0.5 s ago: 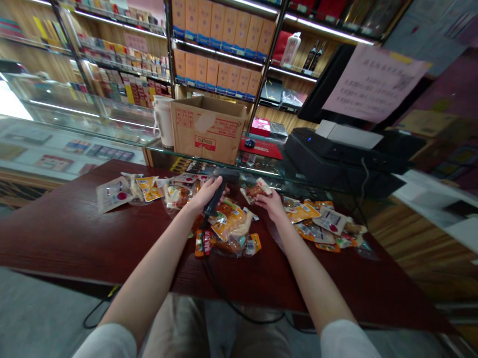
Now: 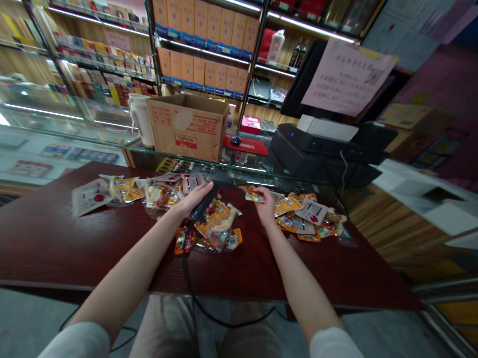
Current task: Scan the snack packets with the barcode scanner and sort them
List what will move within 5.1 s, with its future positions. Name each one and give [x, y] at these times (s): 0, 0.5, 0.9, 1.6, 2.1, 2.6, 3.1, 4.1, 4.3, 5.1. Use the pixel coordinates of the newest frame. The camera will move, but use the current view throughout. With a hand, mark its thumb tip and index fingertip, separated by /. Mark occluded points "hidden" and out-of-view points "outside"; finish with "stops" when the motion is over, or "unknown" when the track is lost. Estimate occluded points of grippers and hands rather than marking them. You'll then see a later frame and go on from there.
black barcode scanner: [207, 199] [215, 198] [211, 198] [216, 196] [220, 202] [207, 194] [199, 185] [200, 178] [191, 175] [207, 183]
brown meat snack packet: [254, 194] [257, 191] [254, 192] [249, 193] [254, 192] [269, 197] [265, 198] [265, 198] [265, 198] hidden
pale chicken foot packet: [223, 223] [223, 223] [223, 223] [223, 223] [223, 223] [223, 223] [223, 223] [223, 208] [229, 203] [250, 188]
left hand: [216, 182]/[219, 193] [221, 187]/[227, 197] [218, 184]/[224, 198] [222, 186]/[227, 195] [228, 195]/[225, 205] [216, 181]/[216, 188] [201, 170]/[207, 179] [192, 167]/[210, 176] [182, 165]/[201, 173] [204, 173]/[213, 182]
right hand: [253, 197]/[253, 191] [258, 195]/[253, 189] [255, 190]/[258, 188] [250, 196]/[252, 190] [252, 193]/[254, 189] [269, 196]/[280, 184] [241, 208]/[240, 198] [235, 209]/[230, 207] [236, 205]/[235, 203] [254, 199]/[263, 194]

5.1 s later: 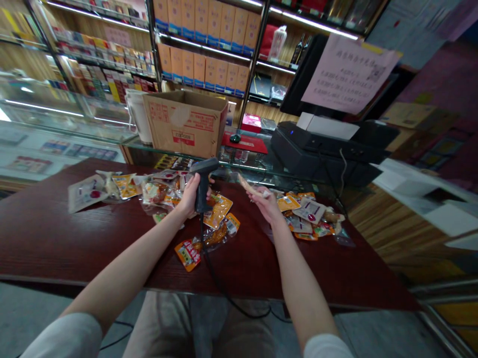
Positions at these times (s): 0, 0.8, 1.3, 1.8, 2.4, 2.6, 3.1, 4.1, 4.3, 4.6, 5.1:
black barcode scanner: [203, 180] [211, 187] [223, 199] [228, 211] [223, 187] [218, 186] [225, 199] [210, 188] [208, 189] [201, 186] [205, 187]
long orange and red snack packet: [209, 241] [209, 241] [209, 241] [209, 241] [209, 241] [234, 213] [245, 209] [276, 208] [276, 208] [276, 208] hidden
orange square snack packet: [218, 210] [218, 210] [218, 210] [218, 210] [218, 210] [218, 210] [218, 210] [218, 210] [218, 210] [218, 210] [232, 204]
left hand: [200, 170]/[210, 179] [210, 178]/[222, 190] [226, 192]/[232, 204] [237, 200]/[235, 207] [231, 173]/[231, 181] [222, 175]/[226, 183] [230, 191]/[232, 198] [215, 177]/[213, 183] [214, 177]/[213, 183] [206, 173]/[206, 180] [211, 176]/[211, 184]
right hand: [251, 196]/[260, 192] [266, 184]/[259, 184] [266, 183]/[257, 184] unknown

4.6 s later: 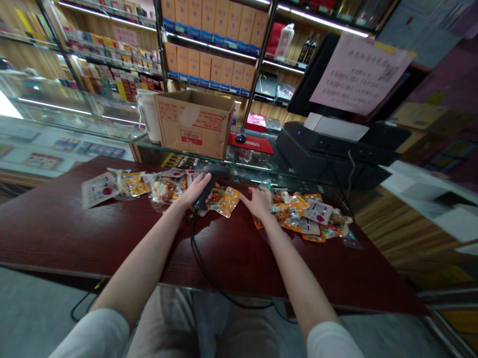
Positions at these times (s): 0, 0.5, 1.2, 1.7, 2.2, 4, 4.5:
black barcode scanner: [208, 185] [213, 186] [229, 194] [203, 189] hidden [222, 190] [217, 190]
orange square snack packet: [228, 202] [239, 200] [261, 196] [248, 211] stops
clear packet of brown meat: hidden hidden hidden [218, 197] [220, 199] [255, 187] [266, 187]
left hand: [214, 172]/[213, 179] [219, 175]/[218, 183] [234, 188]/[234, 196] [211, 174]/[209, 179] unknown

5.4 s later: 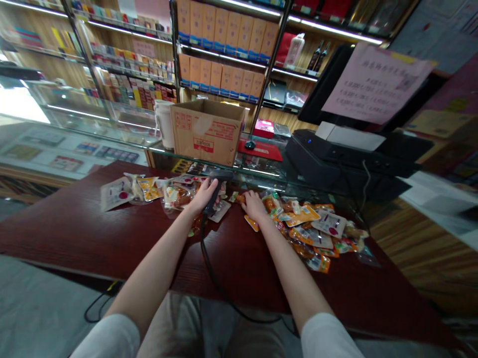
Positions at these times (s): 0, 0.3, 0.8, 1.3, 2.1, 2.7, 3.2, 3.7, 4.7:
black barcode scanner: [214, 193] [220, 192] [228, 197] [227, 195] [241, 205] [216, 190] [208, 179] [196, 176] [235, 201]
green-edged meat snack packet: [238, 198] [256, 196] [261, 195] [276, 190] [275, 194] [287, 204] [280, 207] stops
white snack packet with purple label: [216, 187] [216, 187] [216, 187] [216, 187] [216, 187] [216, 187] [216, 187] [208, 184] [261, 201]
left hand: [220, 177]/[217, 184] [224, 180]/[222, 186] [234, 188]/[232, 192] [232, 185]/[232, 190] [248, 200]/[246, 207] [221, 177]/[219, 183] [210, 171]/[210, 176] [198, 168]/[197, 173] [240, 195]/[238, 201]
right hand: [242, 202]/[241, 196] [256, 201]/[255, 194] [262, 201]/[262, 192] [277, 190]/[271, 189] [271, 192]/[269, 188] [288, 197]/[293, 191] [283, 190]/[285, 181] [210, 191]/[218, 187] [260, 207]/[262, 199]

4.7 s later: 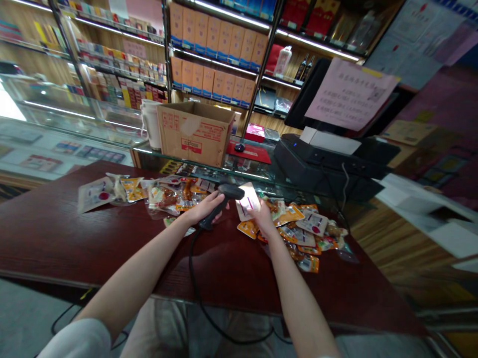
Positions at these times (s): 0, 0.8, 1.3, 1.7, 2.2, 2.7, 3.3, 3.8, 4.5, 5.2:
black barcode scanner: [221, 201] [188, 182] [187, 186] [195, 187] [209, 192] [206, 191] [187, 188] [173, 189] [186, 191] [205, 199]
white snack packet with purple label: [247, 201] [260, 218] [269, 231] stops
white snack packet with purple label: [205, 185] [205, 185] [206, 187] [229, 184] [235, 186] [233, 187] [248, 191] [254, 193] [267, 200] [267, 200]
orange square snack packet: hidden hidden hidden hidden hidden hidden [200, 187] [200, 187] [221, 195] [239, 190]
left hand: [226, 195]/[225, 201] [191, 171]/[190, 177] [189, 172]/[189, 178] [199, 174]/[197, 181] [214, 183]/[212, 189] [209, 179]/[213, 189] [196, 173]/[193, 178] [177, 175]/[180, 182] [192, 177]/[191, 183] [210, 192]/[210, 196]
right hand: [247, 207]/[250, 200] [260, 202]/[258, 196] [211, 190]/[210, 187] [239, 191]/[239, 190] [234, 198]/[237, 197] [233, 202]/[234, 201] [243, 198]/[244, 197] [242, 194]/[242, 190] [224, 198]/[228, 193] [239, 196]/[237, 186]

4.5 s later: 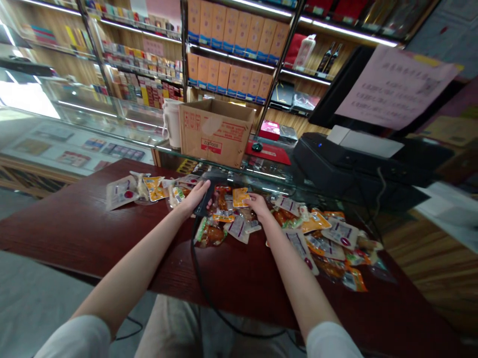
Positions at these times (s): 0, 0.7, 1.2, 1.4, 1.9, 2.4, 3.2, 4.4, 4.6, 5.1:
black barcode scanner: [207, 193] [227, 203] [232, 205] [232, 208] [230, 208] [215, 198] [234, 209] [230, 206] stops
orange square snack packet: [240, 198] [260, 193] [261, 191] [262, 191] [281, 206] [258, 203] [258, 203] [258, 203] [258, 203] [271, 203]
small clear snack packet: [252, 226] [252, 226] [252, 226] [252, 226] [252, 226] [251, 215] [268, 194] [282, 204] hidden hidden
left hand: [213, 180]/[212, 185] [233, 196]/[231, 200] [239, 200]/[235, 203] [238, 200]/[236, 205] [235, 196]/[235, 204] [220, 183]/[223, 189] [240, 203]/[238, 206] [234, 196]/[233, 204] stops
right hand: [242, 201]/[246, 195] [260, 200]/[258, 189] [256, 195]/[254, 196] [263, 194]/[263, 192] [295, 205]/[294, 195] [248, 225]/[250, 210] [260, 195]/[267, 194] [271, 209]/[278, 194] [269, 210]/[267, 204] [264, 213]/[263, 205]

